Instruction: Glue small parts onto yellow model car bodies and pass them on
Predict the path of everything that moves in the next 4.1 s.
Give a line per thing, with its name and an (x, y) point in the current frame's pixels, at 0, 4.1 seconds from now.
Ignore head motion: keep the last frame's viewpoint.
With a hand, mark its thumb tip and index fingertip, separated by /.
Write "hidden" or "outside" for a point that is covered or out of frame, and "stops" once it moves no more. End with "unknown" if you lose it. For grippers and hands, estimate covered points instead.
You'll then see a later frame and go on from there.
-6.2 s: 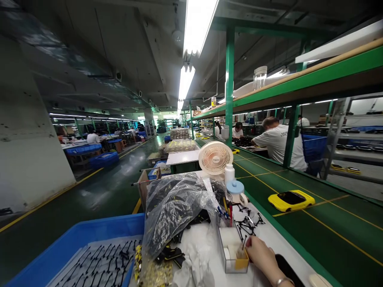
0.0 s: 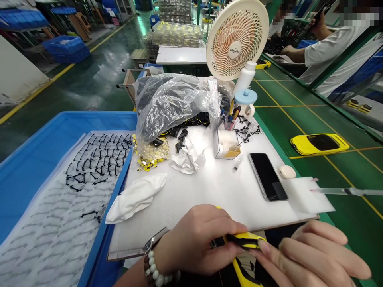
yellow model car body: (244, 254) (246, 261)
left hand: (240, 248)/(252, 235) (237, 242)/(244, 237)
right hand: (268, 238)/(264, 253) (253, 176)/(239, 172)

